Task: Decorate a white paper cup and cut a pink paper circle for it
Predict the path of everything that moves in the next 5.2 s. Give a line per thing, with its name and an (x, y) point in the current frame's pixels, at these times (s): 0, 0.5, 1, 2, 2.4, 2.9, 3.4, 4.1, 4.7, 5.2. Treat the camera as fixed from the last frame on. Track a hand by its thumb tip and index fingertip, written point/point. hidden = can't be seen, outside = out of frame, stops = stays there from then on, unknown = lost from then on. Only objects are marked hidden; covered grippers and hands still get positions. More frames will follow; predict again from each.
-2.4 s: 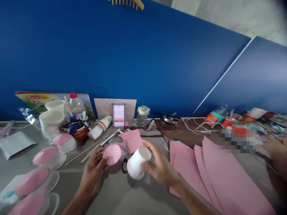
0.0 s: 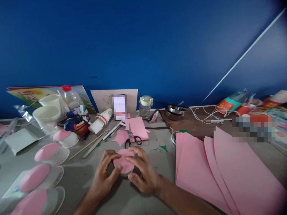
pink paper circle: (124, 161) (125, 160) (127, 160) (112, 154) (112, 155) (112, 154) (113, 158) (102, 158) (104, 158) (108, 152)
white paper cup: (126, 171) (127, 170) (129, 170) (154, 133) stops
black-handled scissors: (132, 137) (132, 137) (132, 137) (132, 137) (132, 137) (131, 139) (128, 149) (113, 161) (115, 162) (125, 156)
left hand: (120, 164)/(122, 158) (121, 165)/(121, 157) (122, 168)/(124, 156) (111, 152)/(111, 150) (112, 153)/(112, 151) (112, 153)/(112, 151) (115, 157)/(114, 153) (104, 156)/(105, 151) (106, 157)/(106, 151) (108, 149)/(108, 153)
right hand: (130, 177)/(127, 159) (136, 164)/(135, 148) (126, 176)/(133, 145) (143, 144)/(140, 138) (142, 141)/(139, 136) (142, 144)/(140, 139) (139, 153)/(135, 145) (116, 163)/(118, 156) (117, 174)/(111, 157) (119, 162)/(119, 156)

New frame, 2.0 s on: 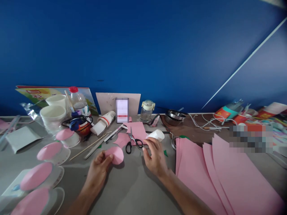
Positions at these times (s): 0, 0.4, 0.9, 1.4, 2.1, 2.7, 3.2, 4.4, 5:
pink paper circle: (115, 155) (115, 156) (115, 156) (116, 159) (105, 158) (108, 158) (111, 153) (110, 148) (111, 147)
black-handled scissors: (133, 140) (133, 140) (133, 142) (130, 151) (114, 163) (117, 164) (127, 158) (120, 166) (120, 166)
left hand: (115, 153)/(113, 152) (115, 154)/(114, 152) (115, 154)/(114, 152) (118, 158)/(116, 154) (108, 157)/(109, 152) (110, 158)/(110, 152) (111, 151)/(110, 154) stops
right hand: (145, 148)/(142, 141) (143, 145)/(140, 139) (143, 147)/(141, 142) (141, 156)/(138, 147) (119, 165)/(119, 158) (120, 176)/(113, 158) (122, 163)/(121, 158) (119, 177)/(119, 173) (119, 177)/(120, 174)

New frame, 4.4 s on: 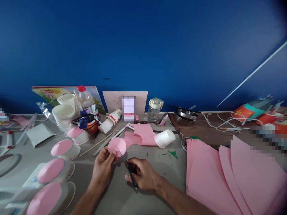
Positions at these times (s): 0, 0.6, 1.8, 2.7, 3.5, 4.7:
pink paper circle: (117, 147) (118, 146) (114, 145) (113, 145) (114, 145) (111, 144)
black-handled scissors: (127, 165) (127, 165) (126, 164) (126, 164) (126, 164) (134, 151)
left hand: (117, 149)/(115, 149) (117, 150)/(115, 149) (114, 148)/(111, 148) (113, 147)/(111, 147) (113, 148)/(111, 146) (110, 146)/(108, 147)
right hand: (127, 177)/(126, 172) (126, 177)/(127, 173) (128, 176)/(127, 172) (128, 176)/(125, 171) (128, 175)/(127, 174) (137, 159)/(134, 151)

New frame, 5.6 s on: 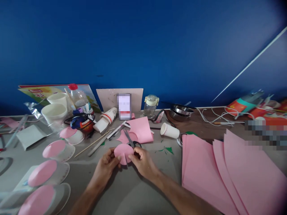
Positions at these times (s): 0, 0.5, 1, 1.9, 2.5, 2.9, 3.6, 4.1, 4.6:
pink paper circle: (124, 153) (124, 156) (123, 154) (123, 161) (123, 164) (120, 164) (126, 166) stops
pink and white glue stick: (160, 116) (160, 116) (160, 116) (160, 116) (161, 117) (161, 117) (176, 113) (144, 154) (145, 159)
left hand: (123, 154)/(121, 150) (127, 158)/(125, 155) (126, 156)/(125, 164) (121, 155)/(119, 149) (122, 157)/(122, 152) (122, 157)/(122, 154) stops
right hand: (130, 155)/(130, 158) (128, 154)/(127, 157) (130, 154)/(131, 159) (145, 137)/(142, 137) unknown

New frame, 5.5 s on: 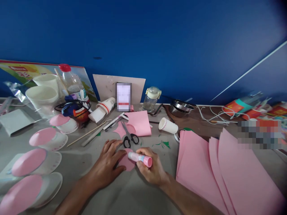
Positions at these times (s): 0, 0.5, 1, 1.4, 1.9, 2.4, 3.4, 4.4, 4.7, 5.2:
pink and white glue stick: (140, 158) (141, 160) (138, 162) (138, 166) (139, 164) (140, 164) (140, 162) (139, 170) (141, 158) (142, 158)
left hand: (122, 163)/(127, 154) (124, 166)/(127, 155) (123, 163)/(127, 155) (123, 166)/(127, 155) (123, 167)/(127, 155) (124, 168)/(127, 156) (121, 158)/(127, 155) stops
right hand: (139, 161)/(135, 155) (138, 161)/(137, 159) (137, 166)/(134, 163) (138, 168)/(134, 165) (140, 167)/(135, 164) (142, 169)/(135, 164) (142, 169)/(135, 163) (140, 178)/(133, 172) (142, 165)/(135, 159) (143, 165)/(136, 160)

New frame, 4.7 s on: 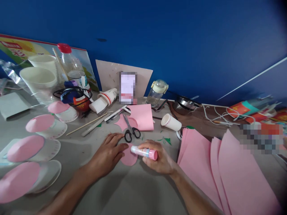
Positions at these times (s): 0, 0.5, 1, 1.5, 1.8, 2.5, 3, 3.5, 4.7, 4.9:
pink and white glue stick: (144, 152) (145, 153) (144, 151) (147, 149) (141, 159) (144, 153) (147, 147) (144, 159) (155, 135) (161, 129)
right hand: (144, 160)/(137, 153) (144, 159)/(137, 154) (144, 158)/(137, 152) (147, 157)/(139, 150) (141, 166)/(134, 160) (145, 160)/(138, 153) (147, 154)/(141, 147) (145, 164)/(138, 158) (164, 136)/(154, 128) (160, 135)/(159, 126)

